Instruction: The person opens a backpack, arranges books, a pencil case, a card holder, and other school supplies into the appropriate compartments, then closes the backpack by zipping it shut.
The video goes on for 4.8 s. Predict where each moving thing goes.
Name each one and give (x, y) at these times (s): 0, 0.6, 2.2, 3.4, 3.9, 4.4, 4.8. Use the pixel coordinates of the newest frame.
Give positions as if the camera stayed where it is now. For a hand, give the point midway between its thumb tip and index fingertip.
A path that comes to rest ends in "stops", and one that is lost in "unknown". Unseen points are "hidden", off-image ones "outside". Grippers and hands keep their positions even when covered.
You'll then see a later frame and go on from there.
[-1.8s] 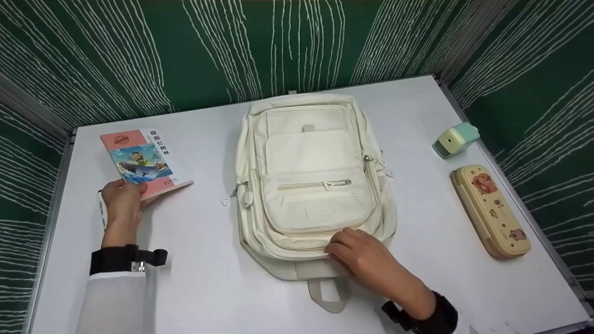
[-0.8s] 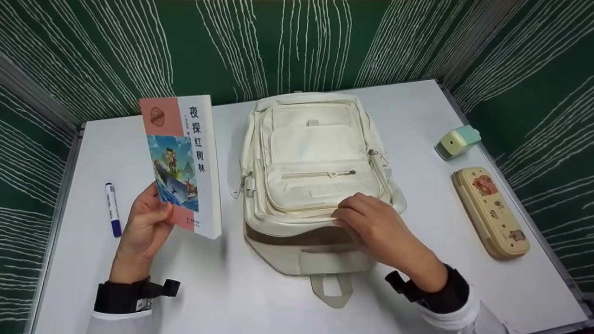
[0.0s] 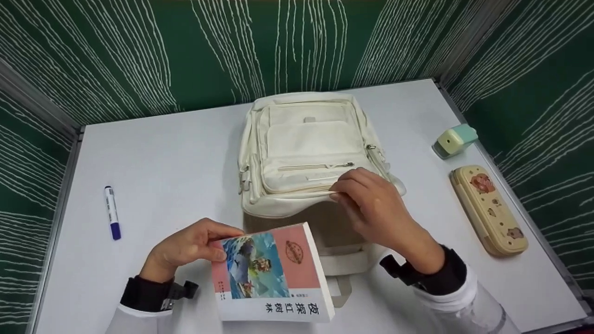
pink and white paperback book: (270, 275) (294, 233) hidden hidden hidden hidden hidden
cream backpack: (317, 177) (319, 176) (318, 179) (315, 182) (307, 185) (304, 187) (301, 189)
left hand: (249, 248) (279, 219) unknown
right hand: (344, 192) (342, 191) (341, 224) (351, 251) (383, 199) (393, 160) (388, 167)

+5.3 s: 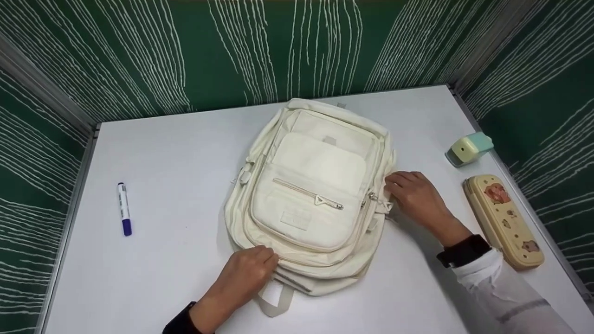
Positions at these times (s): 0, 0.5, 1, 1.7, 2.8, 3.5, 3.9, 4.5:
left hand: (283, 260) (258, 240) (243, 213) (290, 250) (267, 236) (313, 257) (339, 268) (328, 269)
right hand: (401, 184) (399, 207) (388, 231) (389, 233) (388, 239) stops

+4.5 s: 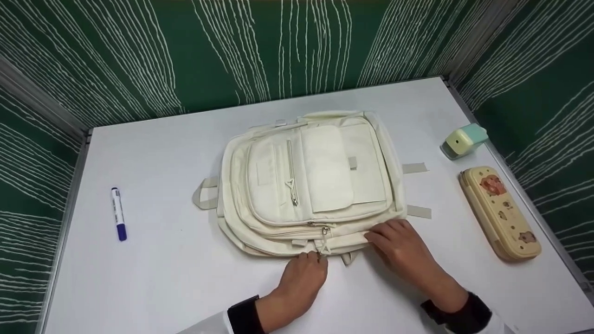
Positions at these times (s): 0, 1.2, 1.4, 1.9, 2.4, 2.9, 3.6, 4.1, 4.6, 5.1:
left hand: (325, 267) (260, 256) (243, 250) (226, 231) (250, 261) (294, 279) (314, 284) (303, 281) (273, 264) (253, 241)
right hand: (380, 236) (385, 233) (388, 232) (392, 230) (406, 206) (410, 180) (348, 241) (340, 263) (348, 266) (359, 266)

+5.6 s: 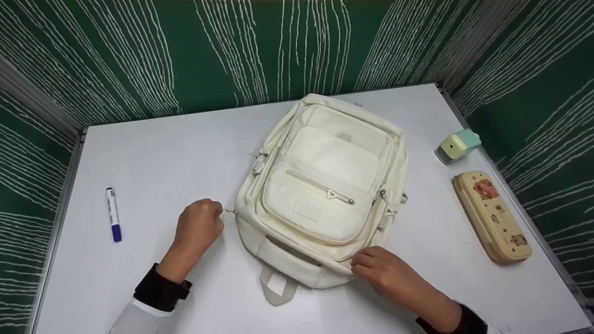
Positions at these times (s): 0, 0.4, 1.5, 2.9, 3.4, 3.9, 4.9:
left hand: (230, 215) (233, 231) (272, 276) (255, 247) (247, 229) (244, 204) (257, 209)
right hand: (365, 268) (376, 265) (403, 223) (339, 257) (342, 258) (339, 257) (364, 251)

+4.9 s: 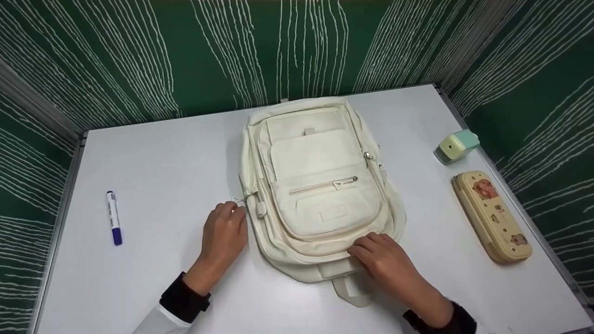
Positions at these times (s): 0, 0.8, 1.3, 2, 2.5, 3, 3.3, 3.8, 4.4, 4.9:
cream backpack: (319, 186) (315, 189) (315, 190) (308, 196) (303, 200) (301, 202) (301, 203) (303, 200) (310, 199) (311, 197)
left hand: (256, 211) (330, 263) (328, 262) (308, 271) (294, 276) (285, 274) (274, 268) (254, 249) (240, 218) (241, 197)
right hand: (364, 252) (341, 263) (339, 267) (381, 220) (388, 193) (392, 197) (392, 205) (390, 223) (374, 248) (354, 258)

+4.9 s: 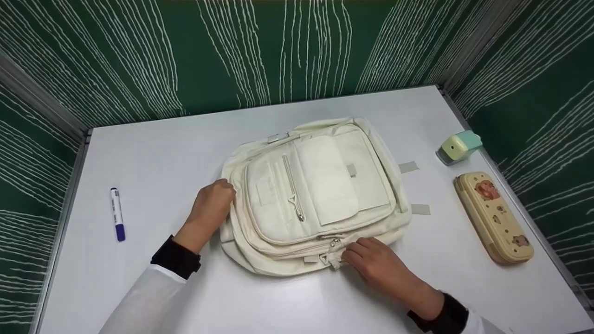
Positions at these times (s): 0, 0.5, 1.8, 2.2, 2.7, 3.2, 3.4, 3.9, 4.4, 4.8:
left hand: (243, 195) (240, 189) (338, 250) (335, 249) (320, 247) (277, 248) (267, 249) (231, 230) (237, 241) (267, 268)
right hand: (355, 257) (354, 253) (369, 251) (368, 251) (369, 251) (371, 250) (371, 250) (373, 250) (381, 244) (399, 225)

